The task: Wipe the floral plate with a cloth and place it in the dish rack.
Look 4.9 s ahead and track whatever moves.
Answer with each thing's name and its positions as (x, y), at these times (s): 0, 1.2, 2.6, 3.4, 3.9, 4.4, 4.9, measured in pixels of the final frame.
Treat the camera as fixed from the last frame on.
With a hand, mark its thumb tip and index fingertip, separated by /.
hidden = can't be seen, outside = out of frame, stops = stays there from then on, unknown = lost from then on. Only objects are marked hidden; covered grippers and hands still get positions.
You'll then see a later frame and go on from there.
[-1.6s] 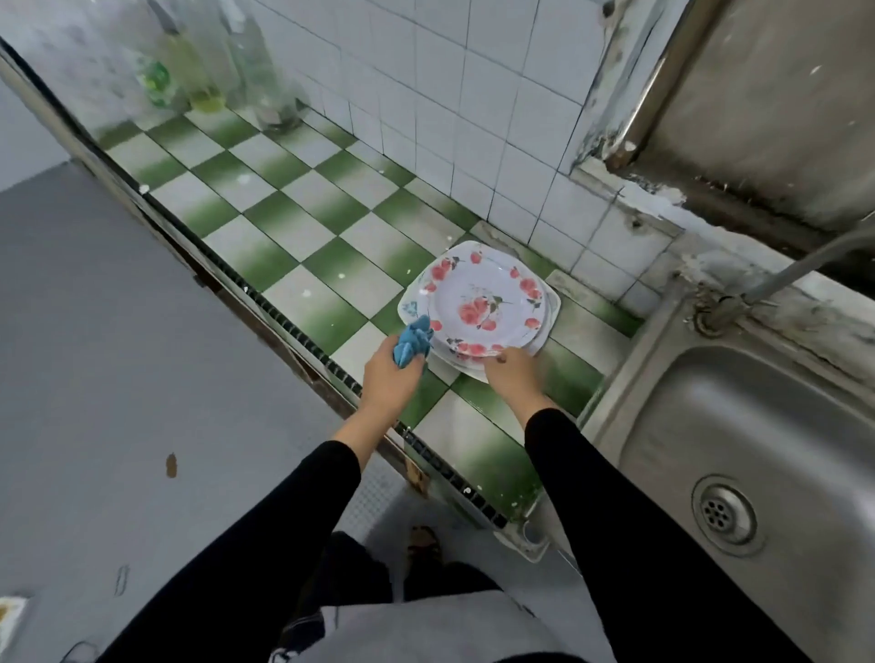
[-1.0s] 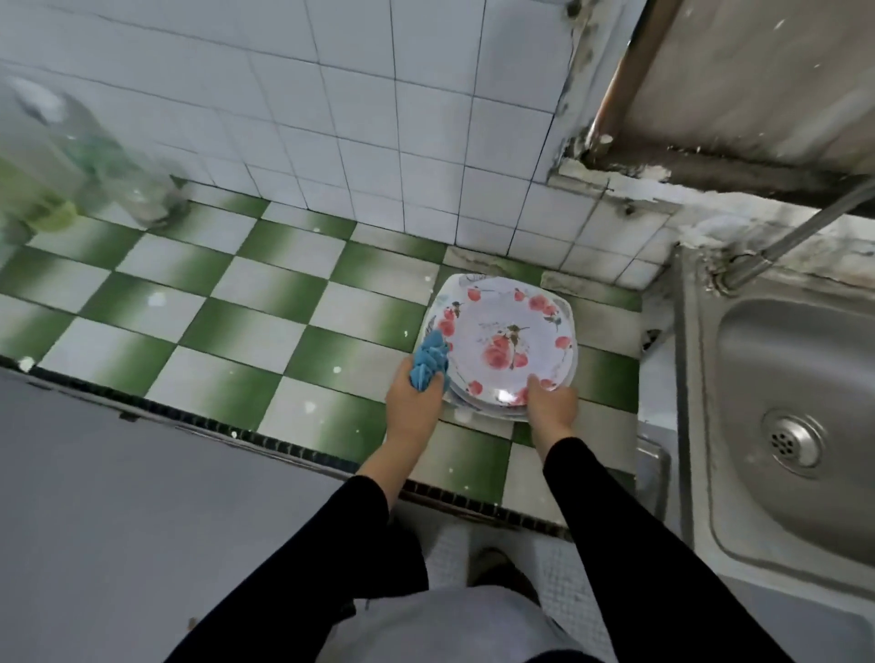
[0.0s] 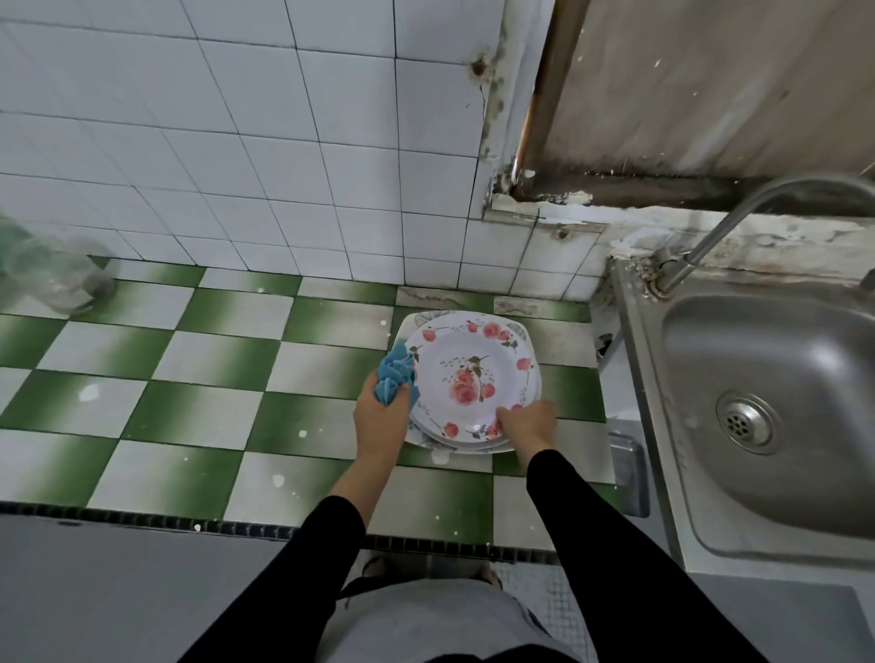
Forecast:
blue cloth: (395, 373) (401, 375) (401, 357) (409, 338) (514, 336) (533, 361) (536, 295)
white plate with red roses: (472, 377) (502, 389) (505, 324) (514, 337) (480, 342) (490, 330) (477, 316)
left hand: (407, 381)/(396, 368) (413, 382)/(398, 368) (411, 364)/(400, 354) (418, 343)/(408, 331) (538, 367)/(531, 314) (553, 392)/(555, 336) (552, 328)/(550, 266)
right hand: (494, 411)/(523, 408) (536, 398)/(572, 394) (538, 320)/(543, 312) (569, 320)/(561, 315) (576, 324)/(515, 318) (597, 311)/(531, 302) (604, 300)/(533, 283)

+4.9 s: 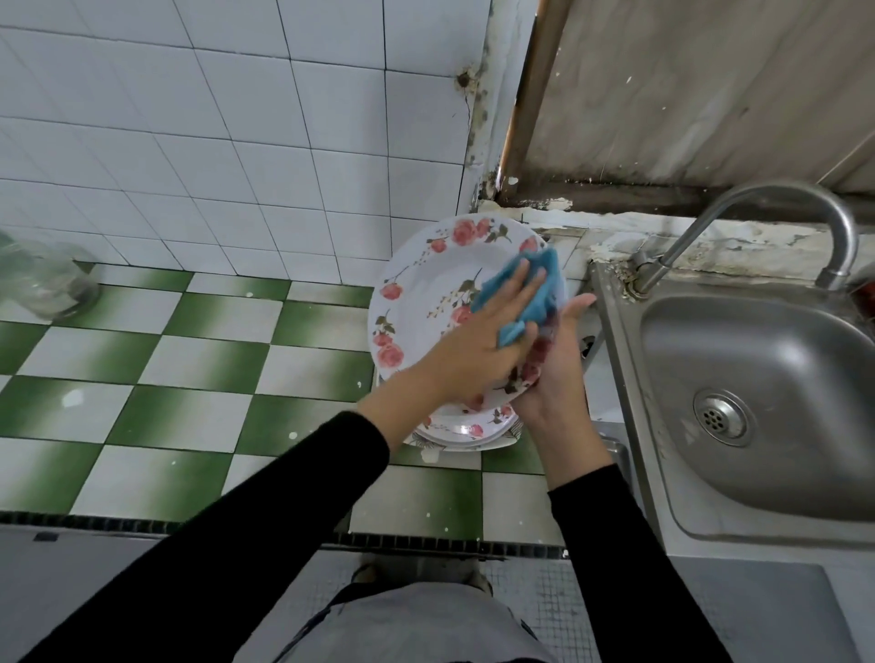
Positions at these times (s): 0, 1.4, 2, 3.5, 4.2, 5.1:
blue cloth: (521, 291) (446, 283) (454, 253) (471, 337) (432, 276) (368, 317)
white plate with red roses: (465, 312) (507, 295) (448, 322) (485, 295) (437, 334) (446, 293)
left hand: (536, 322)/(533, 264) (464, 317)/(458, 266) (480, 283)/(454, 226) (463, 321)/(477, 309) (456, 303)/(437, 255) (408, 315)/(396, 297)
right hand: (583, 295)/(517, 281) (606, 279)/(557, 269) (535, 304)/(488, 306) (554, 275)/(517, 271) (519, 295)/(476, 297) (538, 321)/(523, 334)

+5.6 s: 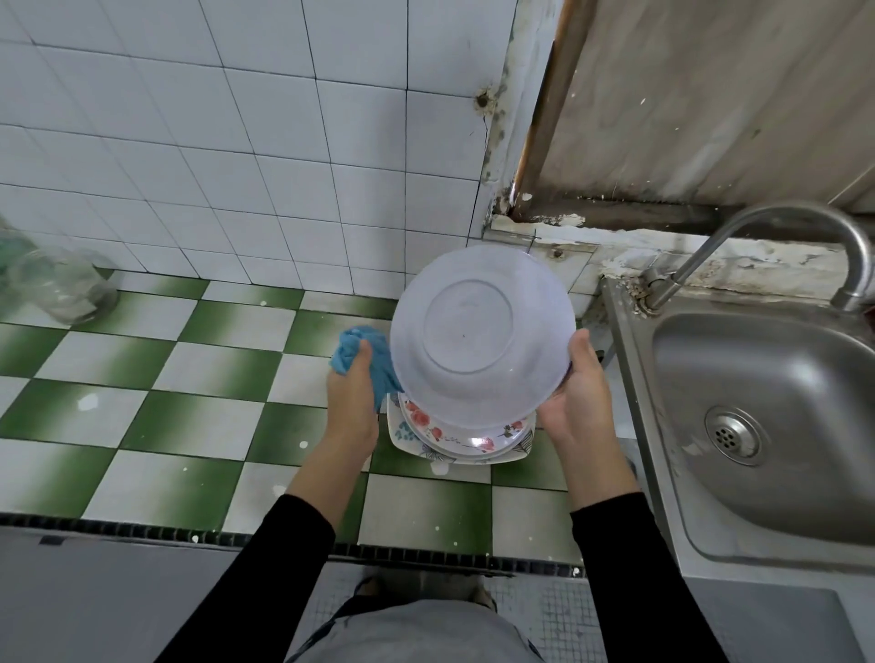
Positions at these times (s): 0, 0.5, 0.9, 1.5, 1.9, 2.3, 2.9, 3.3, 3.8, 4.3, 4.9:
blue cloth: (365, 358) (458, 287) (458, 301) (415, 300) (467, 360) (474, 360) (405, 328) (466, 310) (426, 364) (455, 310) (453, 362)
white plate with red roses: (483, 335) (479, 353) (472, 363) (493, 333) (487, 327) (485, 314) (482, 341) (477, 373) (501, 326) (476, 378) (479, 349)
left hand: (368, 341)/(373, 341) (478, 299)/(475, 261) (483, 325)/(480, 281) (428, 298)/(433, 282) (489, 405)/(499, 352) (482, 409)/(503, 359) (412, 320)/(425, 313) (483, 334)/(496, 302) (452, 381)/(434, 331) (471, 325)/(482, 301) (463, 410)/(482, 374)
right hand: (572, 333)/(552, 325) (532, 312)/(503, 315) (525, 323)/(498, 322) (581, 325)/(555, 314) (566, 322)/(543, 313) (560, 309)/(545, 297) (553, 316)/(532, 311) (530, 317)/(514, 330) (580, 314)/(566, 304) (528, 325)/(510, 329) (540, 339)/(523, 331)

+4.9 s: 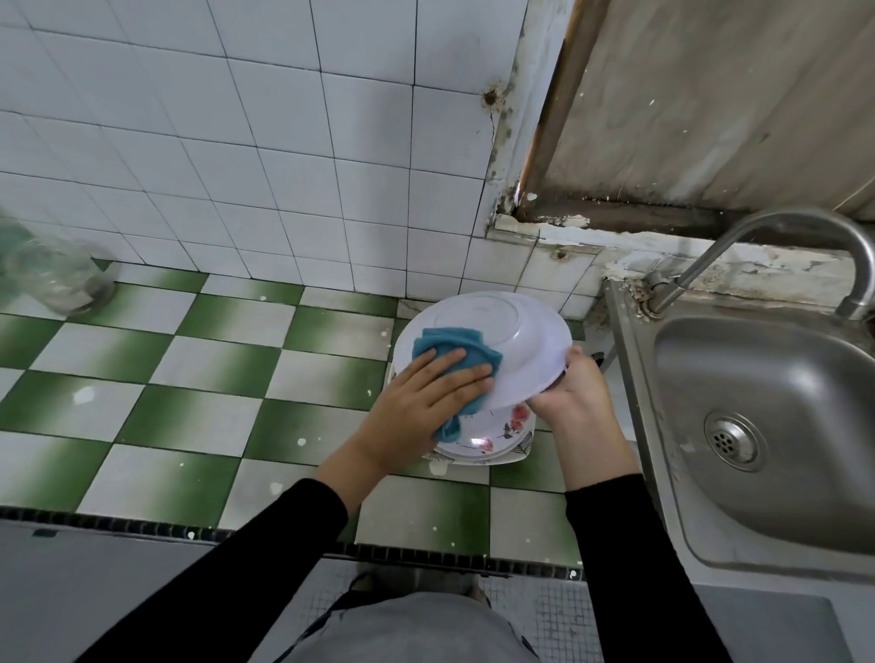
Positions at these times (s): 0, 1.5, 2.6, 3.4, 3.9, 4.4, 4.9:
blue cloth: (455, 364) (491, 328) (482, 370) (452, 364) (840, 580) outside outside
white plate with red roses: (481, 350) (445, 356) (440, 357) (560, 378) outside hidden outside
left hand: (464, 412)/(485, 376) (509, 350)/(505, 311) (499, 389)/(513, 354) (478, 357)/(460, 340) (873, 603)/(846, 558) outside outside
right hand: (543, 342)/(526, 334) (550, 328)/(492, 335) (560, 334)/(484, 333) (603, 378)/(601, 348) outside unknown

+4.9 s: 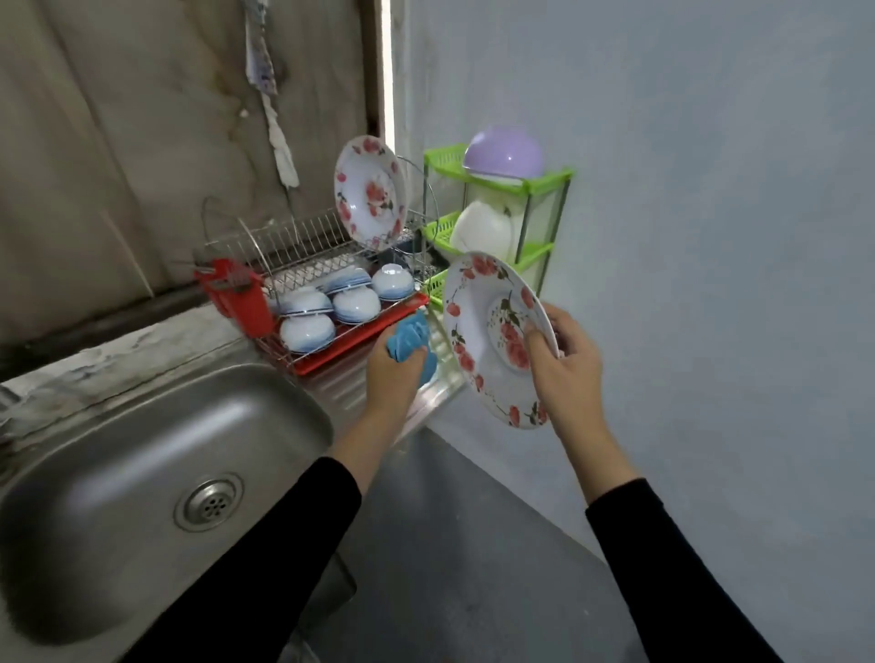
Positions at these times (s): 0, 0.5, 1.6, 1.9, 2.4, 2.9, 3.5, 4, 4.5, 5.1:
blue cloth: (412, 344) (340, 218) (312, 201) (313, 207) (338, 223) (320, 333) outside outside outside outside
white plate with red roses: (500, 340) (432, 194) (365, 169) (366, 181) (384, 176) (377, 184) hidden hidden hidden hidden
left hand: (425, 347)/(417, 333) (354, 229)/(345, 210) (326, 210)/(312, 197) (328, 217)/(313, 204) (347, 230)/(336, 205) (327, 339)/(312, 317) outside outside outside outside
right hand: (531, 330)/(523, 306) (454, 193)/(444, 173) (373, 173)/(366, 147) (371, 180)/(369, 163) (377, 212)/(391, 187) (342, 328)/(334, 316) (163, 597)/(169, 590) outside outside outside

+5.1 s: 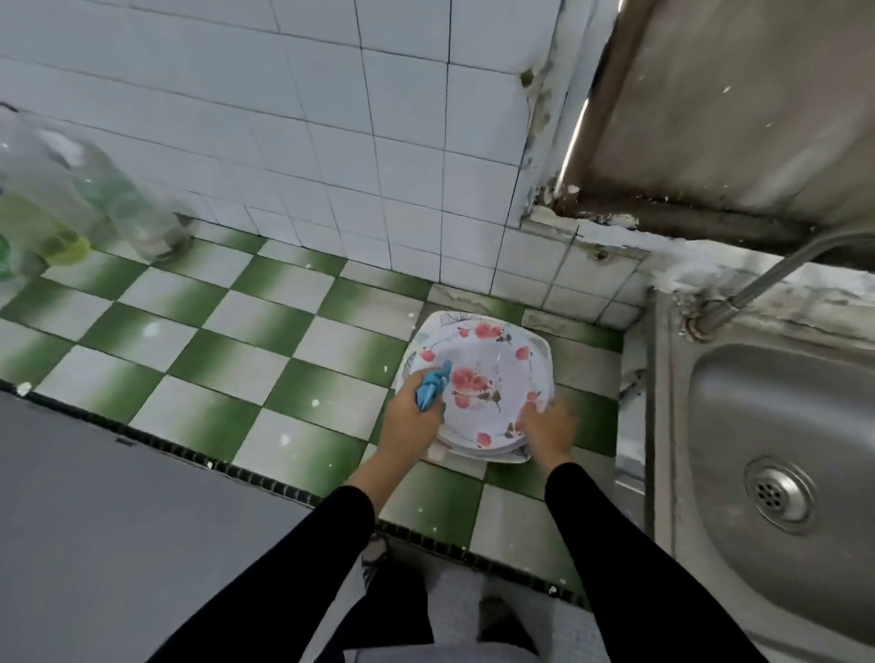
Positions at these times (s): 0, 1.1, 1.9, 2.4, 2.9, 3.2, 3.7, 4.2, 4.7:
blue cloth: (432, 385) (405, 354) (398, 361) (409, 372) (406, 356) (456, 366) (490, 319) (539, 339) (536, 320)
white plate with red roses: (479, 383) (500, 390) (507, 377) (513, 372) (523, 368) (498, 365) (489, 362) (481, 342) (479, 334)
left hand: (433, 401)/(439, 374) (411, 360)/(411, 343) (404, 367)/(404, 352) (416, 373)/(412, 358) (411, 358)/(406, 337) (469, 381)/(476, 342) (505, 353)/(507, 303) (551, 376)/(558, 315) (550, 358)/(561, 295)
right hand: (525, 400)/(547, 404) (538, 397)/(567, 399) (543, 368)/(538, 365) (544, 355)/(544, 353) (560, 355)/(550, 350) (580, 363)/(549, 339) (586, 367)/(535, 332) (595, 359)/(542, 324) (604, 359)/(539, 318)

